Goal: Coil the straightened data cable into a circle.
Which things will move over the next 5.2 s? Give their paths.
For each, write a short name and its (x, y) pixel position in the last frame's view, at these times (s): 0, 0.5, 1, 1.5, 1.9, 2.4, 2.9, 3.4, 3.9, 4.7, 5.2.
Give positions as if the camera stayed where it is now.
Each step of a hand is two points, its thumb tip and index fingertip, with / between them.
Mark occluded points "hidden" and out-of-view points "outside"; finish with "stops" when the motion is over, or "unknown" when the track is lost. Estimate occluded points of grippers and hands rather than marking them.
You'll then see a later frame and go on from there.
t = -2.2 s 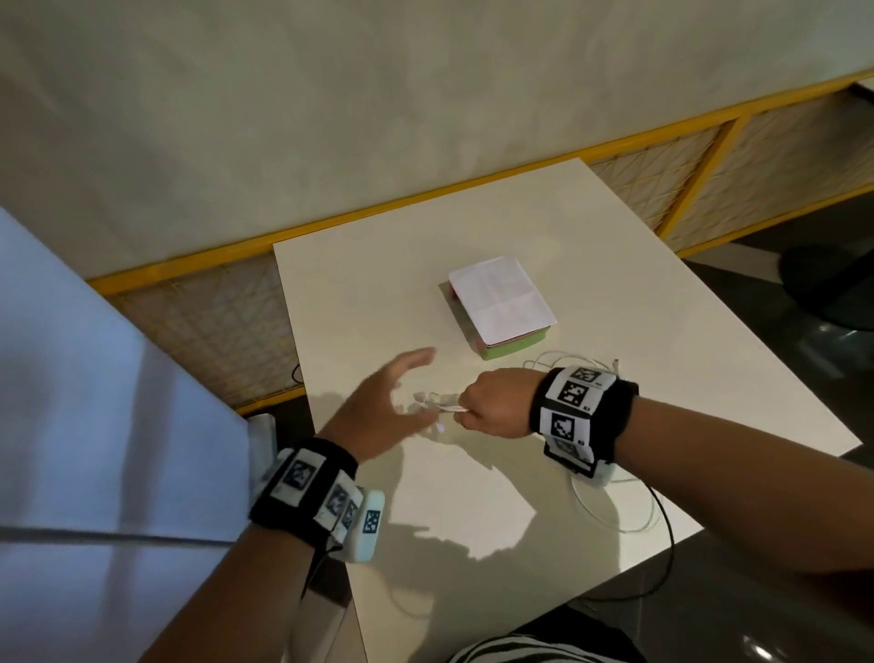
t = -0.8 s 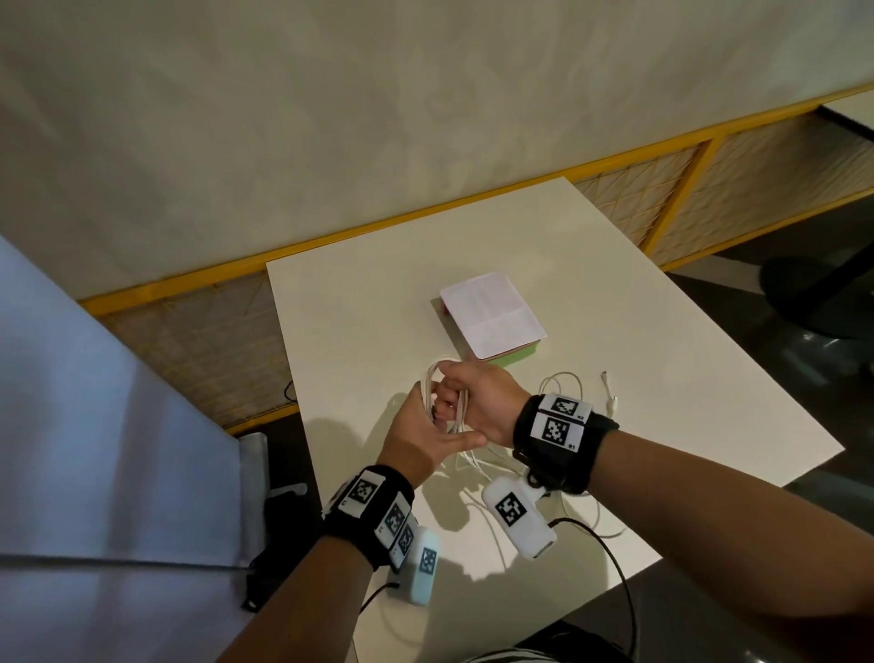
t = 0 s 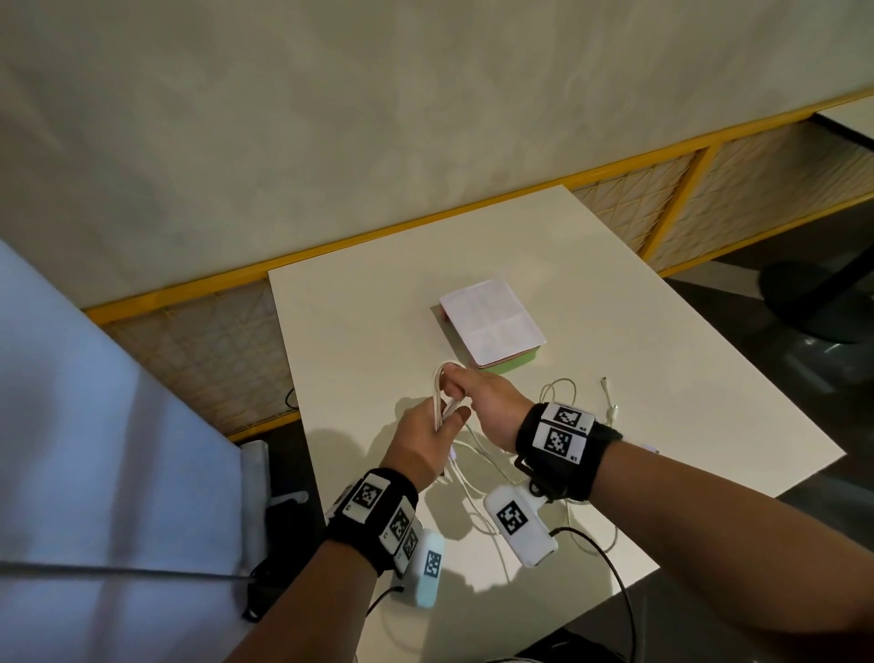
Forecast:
white data cable bundle: (445, 410) (450, 416) (441, 425) (418, 417) (420, 431) (450, 425) (452, 428) (453, 425) (445, 417) (447, 402) (450, 389)
left hand: (463, 406)/(454, 424) (468, 414)/(473, 419) (464, 396)/(447, 407) (431, 380)/(427, 397) (451, 426)/(418, 426) (482, 452)/(462, 426) (478, 444)/(470, 431) (478, 440)/(465, 442) (466, 430)/(461, 433) (468, 437)/(470, 440) (468, 411)/(464, 392)
right hand: (447, 361)/(464, 395) (447, 364)/(458, 395) (439, 489)/(441, 490) (438, 492)/(467, 507) (498, 443)/(505, 440) (458, 413)/(456, 363) (455, 414)/(445, 368) (464, 401)/(455, 389) (458, 391)/(434, 375) (429, 373)/(446, 390) (444, 372)/(444, 368)

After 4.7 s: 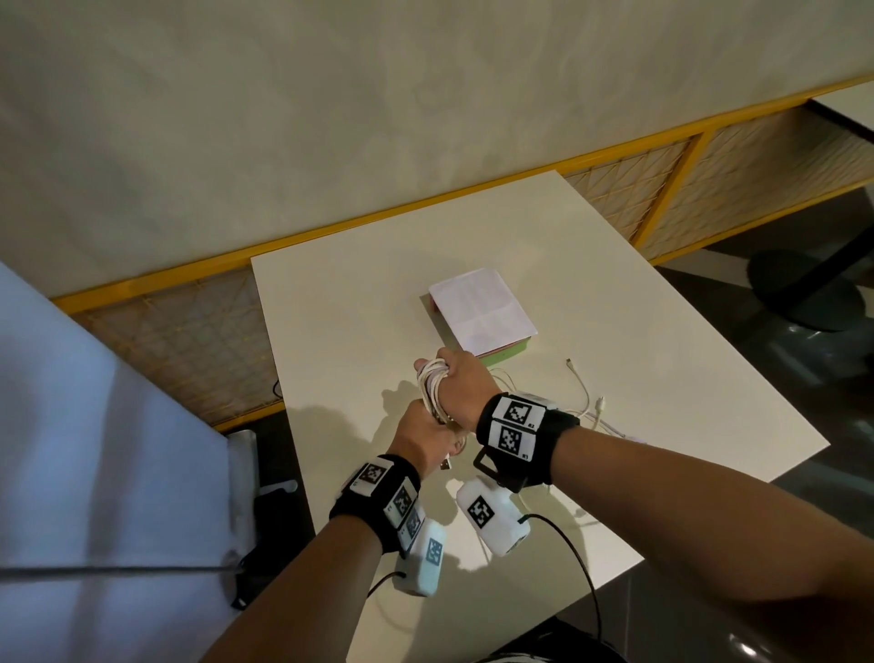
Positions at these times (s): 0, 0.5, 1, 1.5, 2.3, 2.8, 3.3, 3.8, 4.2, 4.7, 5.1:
white data cable bundle: (434, 396) (437, 384) (433, 378) (405, 373) (413, 399) (445, 415) (444, 414) (445, 416) (441, 400) (438, 391) (446, 395)
left hand: (457, 433)/(458, 436) (457, 406)/(453, 385) (462, 404)/(471, 401) (443, 366)/(428, 391) (456, 416)/(418, 418) (478, 442)/(458, 410) (463, 438)/(456, 436) (475, 445)/(473, 437) (471, 424)/(473, 399) (472, 414)/(478, 412) (472, 408)/(473, 431)
right hand: (416, 368)/(434, 385) (431, 367)/(431, 363) (431, 357)/(429, 354) (422, 452)/(418, 402) (485, 409)/(497, 413) (450, 414)/(451, 349) (460, 397)/(437, 388) (464, 398)/(433, 378) (457, 384)/(422, 369) (453, 380)/(416, 364) (444, 379)/(420, 346)

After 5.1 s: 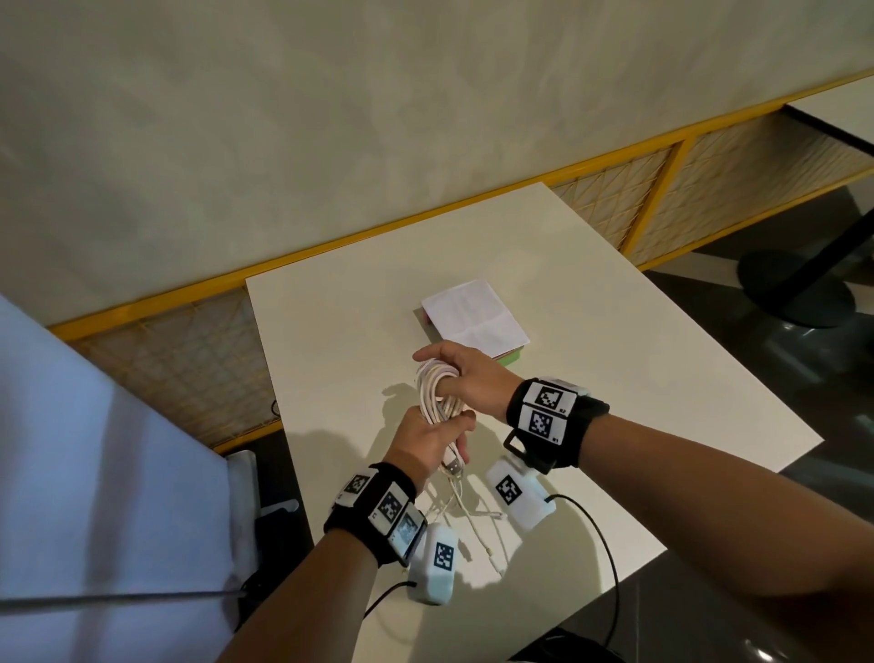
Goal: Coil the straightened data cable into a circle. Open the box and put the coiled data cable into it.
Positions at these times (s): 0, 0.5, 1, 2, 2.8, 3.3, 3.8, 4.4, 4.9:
white data cable bundle: (440, 407) (408, 407) (407, 439) (435, 454) (427, 443) (400, 435) (403, 377) (421, 375) (441, 393)
green box drawer: (508, 358) (508, 358) (508, 358) (508, 358) (508, 358) (508, 358) (498, 345) (506, 365) (515, 381)
left hand: (466, 419)/(468, 442) (433, 399)/(441, 393) (429, 432)/(420, 446) (454, 480)/(445, 477) (443, 432)/(445, 449) (416, 419)/(416, 453) (421, 362)/(417, 391) (435, 367)/(436, 387) (456, 392)/(470, 402)
right hand: (437, 391)/(413, 360) (439, 483)/(432, 481) (469, 441)/(469, 435) (449, 445)/(425, 381) (445, 417)/(445, 389) (500, 395)/(500, 387) (516, 399)/(497, 355) (519, 404)/(508, 385) (475, 431)/(472, 400)

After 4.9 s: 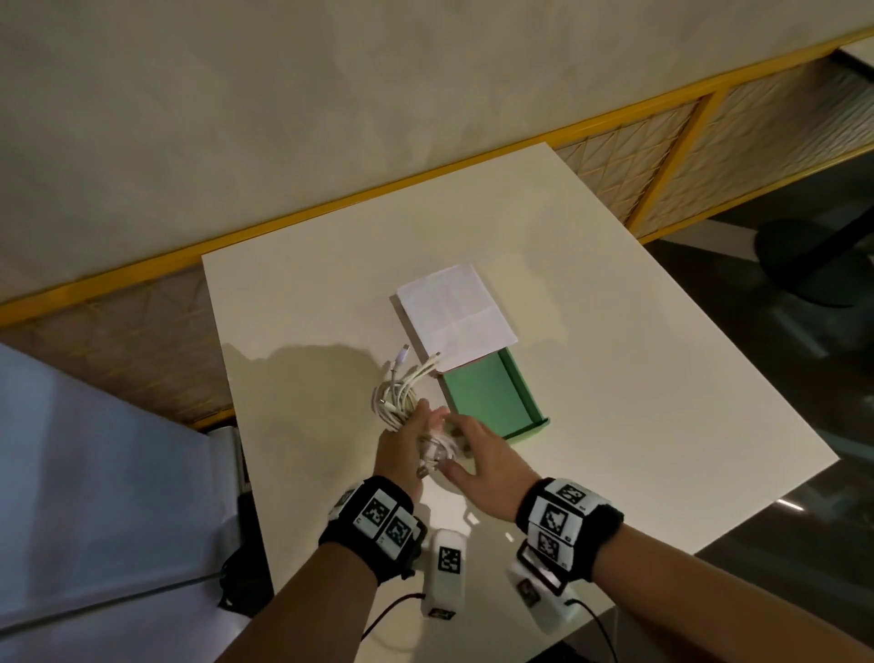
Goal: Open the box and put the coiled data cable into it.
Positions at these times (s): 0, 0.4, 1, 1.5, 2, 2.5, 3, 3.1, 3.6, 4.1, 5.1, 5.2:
white data cable bundle: (407, 407) (430, 417) (438, 407) (414, 398) (456, 380) (482, 393) (487, 409) (484, 410) (478, 417) (492, 406) (481, 382) (476, 381)
left hand: (426, 405)/(442, 414) (455, 407)/(473, 415) (458, 394)/(473, 413) (428, 391)/(439, 398) (474, 379)/(486, 380) (507, 393)/(512, 409) (473, 403)/(450, 387) (462, 400)/(439, 388) (446, 398)/(450, 407) (477, 423)/(461, 409) (477, 447)/(468, 417) (475, 443)/(464, 414)
right hand: (442, 459)/(441, 418) (437, 471)/(450, 415) (458, 453)/(453, 408) (509, 468)/(501, 435) (458, 425)/(465, 381) (480, 442)/(497, 416) (489, 453)/(504, 429) (486, 453)/(502, 428) (503, 457)/(505, 404) (492, 440)/(514, 440) (489, 408)/(511, 374) (483, 404)/(505, 370)

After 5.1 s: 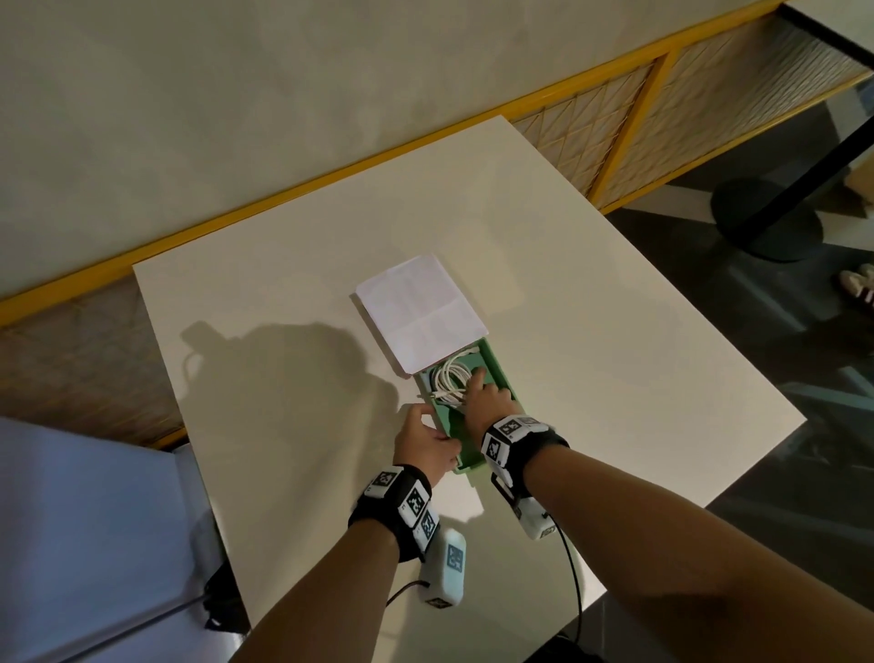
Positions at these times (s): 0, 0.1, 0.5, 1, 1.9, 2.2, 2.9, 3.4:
white data cable bundle: (453, 383) (448, 382) (442, 378) (441, 368) (449, 372) (452, 365) stops
green box drawer: (467, 402) (467, 402) (460, 380) (458, 361) (458, 356) (451, 364) (447, 362) (440, 351)
left hand: (455, 449)/(444, 417) (454, 445)/(439, 414) (451, 426)/(436, 405) (425, 370)/(425, 386) (389, 365)/(389, 366) (395, 351)/(386, 331) (395, 360)/(377, 317) (398, 360)/(391, 330)
right hand: (465, 405)/(484, 367) (458, 401)/(478, 364) (453, 394)/(470, 356) (443, 385)/(461, 352) (442, 394)/(469, 345) (490, 397)/(499, 356) (485, 391)/(511, 364) (476, 374)/(472, 366)

